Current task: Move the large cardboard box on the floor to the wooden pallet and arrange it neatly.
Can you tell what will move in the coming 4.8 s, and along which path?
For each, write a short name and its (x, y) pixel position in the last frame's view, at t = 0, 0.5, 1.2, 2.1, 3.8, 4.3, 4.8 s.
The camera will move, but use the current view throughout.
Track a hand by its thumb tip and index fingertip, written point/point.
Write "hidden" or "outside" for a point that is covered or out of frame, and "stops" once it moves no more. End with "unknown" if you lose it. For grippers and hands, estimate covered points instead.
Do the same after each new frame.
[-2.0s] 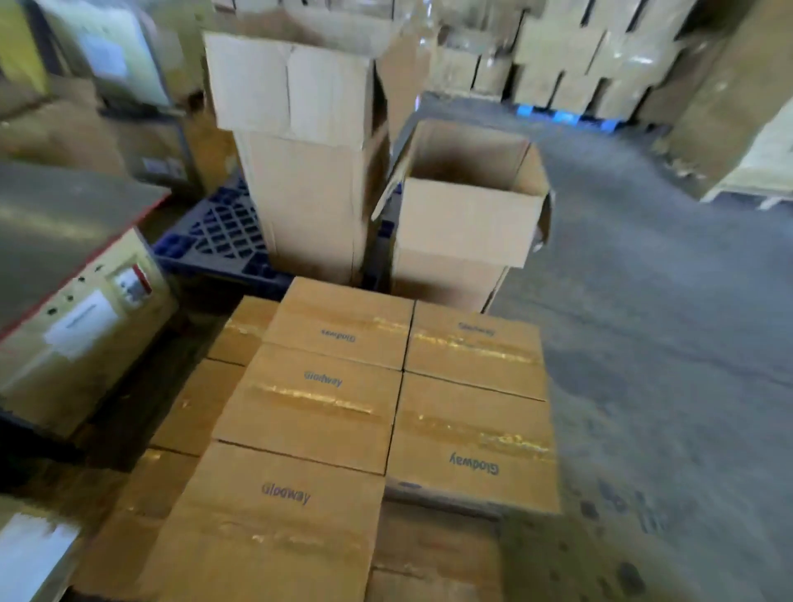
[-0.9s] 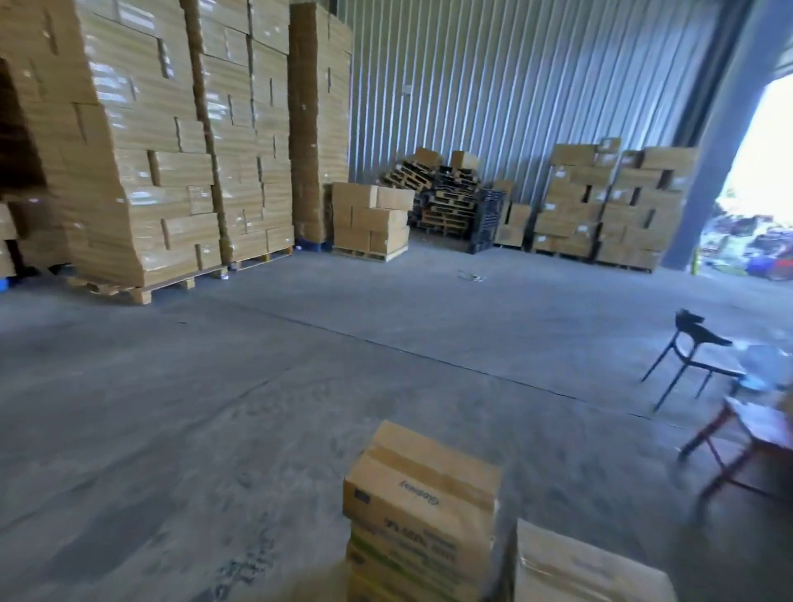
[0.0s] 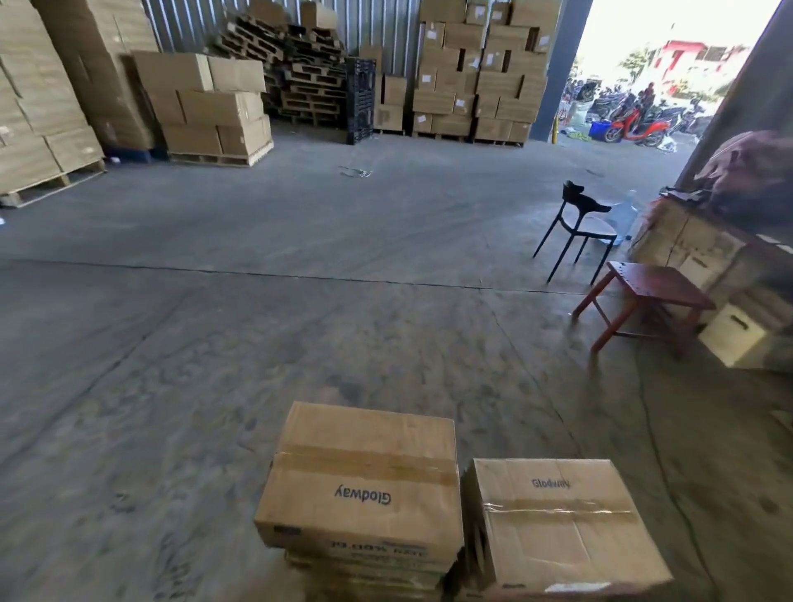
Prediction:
Glodway cardboard box with brown tape: (363, 478) (363, 478) (369, 448) outside hidden hidden hidden

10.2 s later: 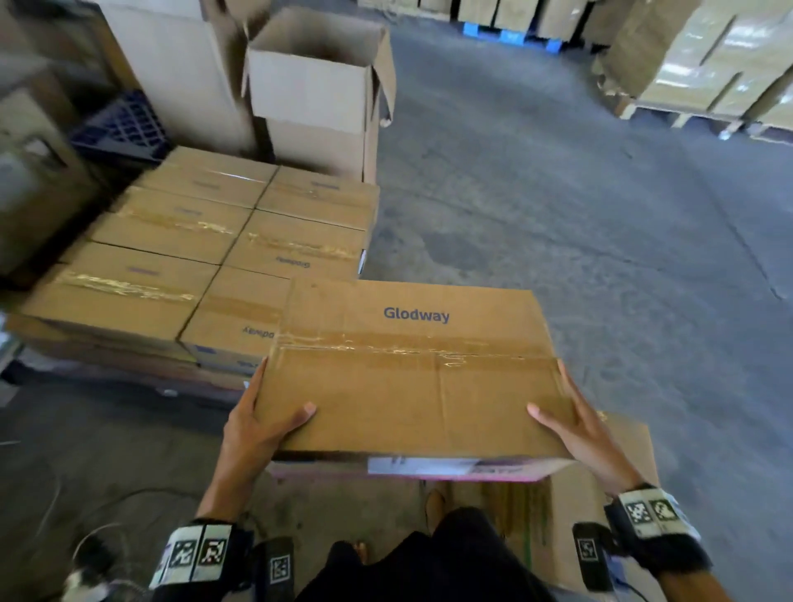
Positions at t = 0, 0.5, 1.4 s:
Glodway cardboard box with pink stripe and white label: (418, 370) (420, 281) (353, 193)
left hand: (315, 406)/(264, 355) (360, 300)/(296, 279) (305, 187)/(259, 188)
right hand: (526, 404)/(560, 354) (520, 281)/(532, 246) (422, 163)/(427, 150)

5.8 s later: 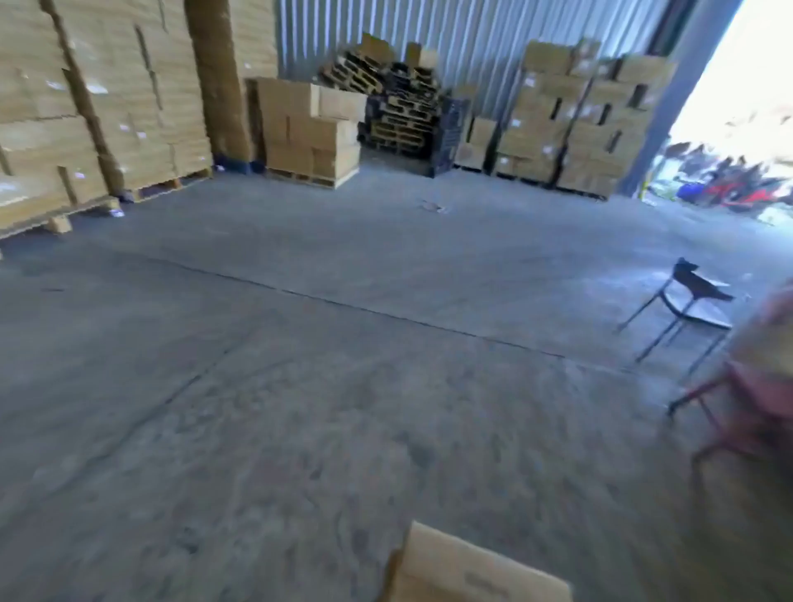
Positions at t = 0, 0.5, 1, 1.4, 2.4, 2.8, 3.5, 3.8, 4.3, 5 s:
Glodway cardboard box with green stripe: (483, 573) (483, 573) (483, 573) (483, 573) (543, 585) outside hidden hidden hidden hidden

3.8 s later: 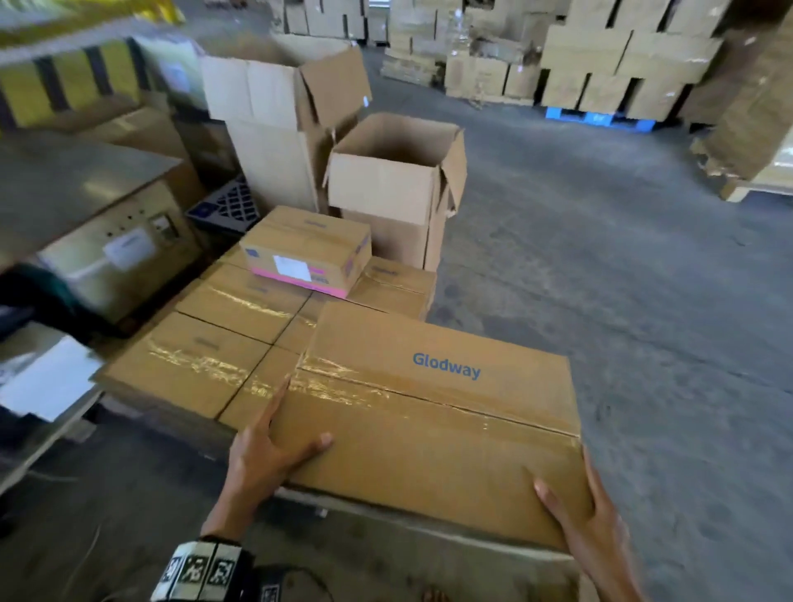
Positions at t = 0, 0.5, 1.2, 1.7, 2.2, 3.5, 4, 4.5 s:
Glodway cardboard box with green stripe: (428, 420) (430, 380) (427, 291) (432, 255) (416, 242) (403, 268) stops
left hand: (328, 441)/(284, 373) (350, 401)/(296, 354) (373, 278)/(341, 263) (386, 233)/(363, 230) (373, 233)/(353, 221) (362, 272)/(347, 258) unknown
right hand: (533, 477)/(583, 443) (539, 405)/(569, 368) (496, 298)/(525, 290) (483, 249)/(511, 253) (447, 250)/(472, 251) (440, 279)/(463, 274) unknown

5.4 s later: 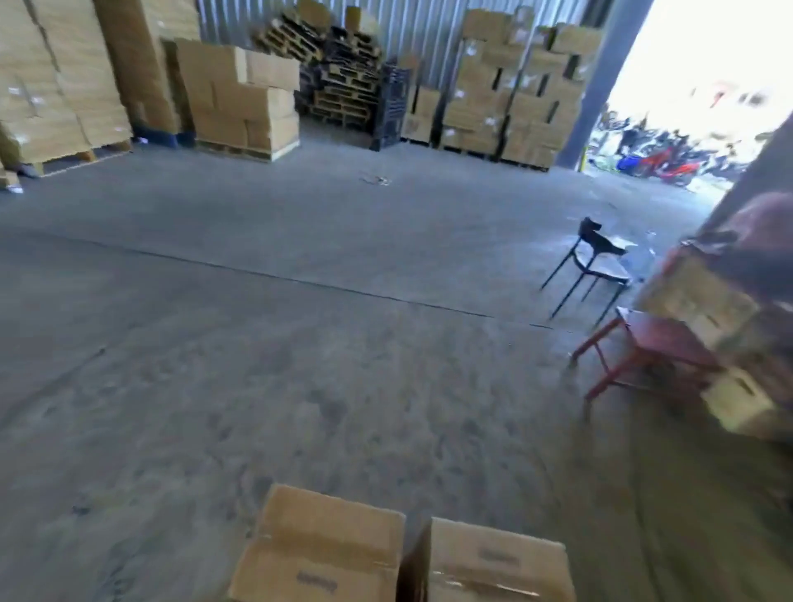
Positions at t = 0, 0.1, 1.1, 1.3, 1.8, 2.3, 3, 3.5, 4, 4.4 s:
Glodway cardboard box with creased top: (496, 568) (496, 568) (496, 568) (496, 568) (496, 568) (508, 589) (546, 534) (509, 586) outside outside

